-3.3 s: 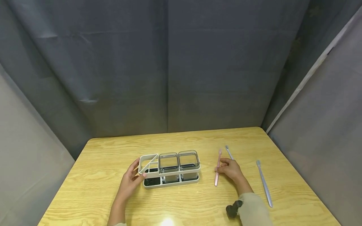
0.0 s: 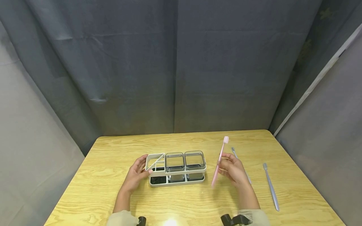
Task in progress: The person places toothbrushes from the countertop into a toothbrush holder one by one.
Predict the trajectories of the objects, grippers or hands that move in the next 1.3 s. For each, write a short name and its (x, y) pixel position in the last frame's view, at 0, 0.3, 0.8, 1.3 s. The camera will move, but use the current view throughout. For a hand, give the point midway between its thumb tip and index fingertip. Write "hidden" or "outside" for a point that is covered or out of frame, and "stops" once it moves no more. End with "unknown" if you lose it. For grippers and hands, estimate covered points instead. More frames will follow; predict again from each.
pink toothbrush: (219, 161) (217, 160) (210, 157) (199, 152)
right hand: (224, 158) (221, 156) (215, 153) (204, 150)

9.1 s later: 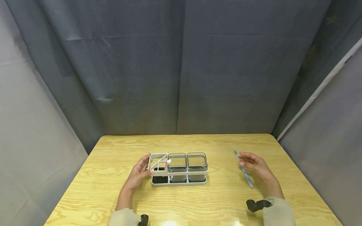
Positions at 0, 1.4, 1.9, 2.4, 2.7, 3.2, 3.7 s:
light blue toothbrush: (243, 169) (243, 169) (243, 169) (241, 173) (237, 172) (232, 170) (227, 161)
right hand: (244, 156) (246, 163) (246, 164) (244, 168) (240, 166) (236, 163) (230, 155)

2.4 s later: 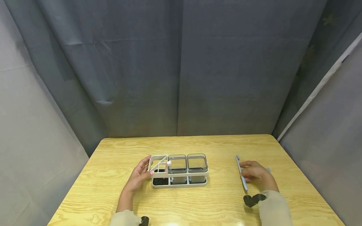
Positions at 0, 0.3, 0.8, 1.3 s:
light blue toothbrush: (241, 173) (237, 173) (232, 170) (227, 162)
right hand: (244, 168) (240, 167) (236, 163) (230, 156)

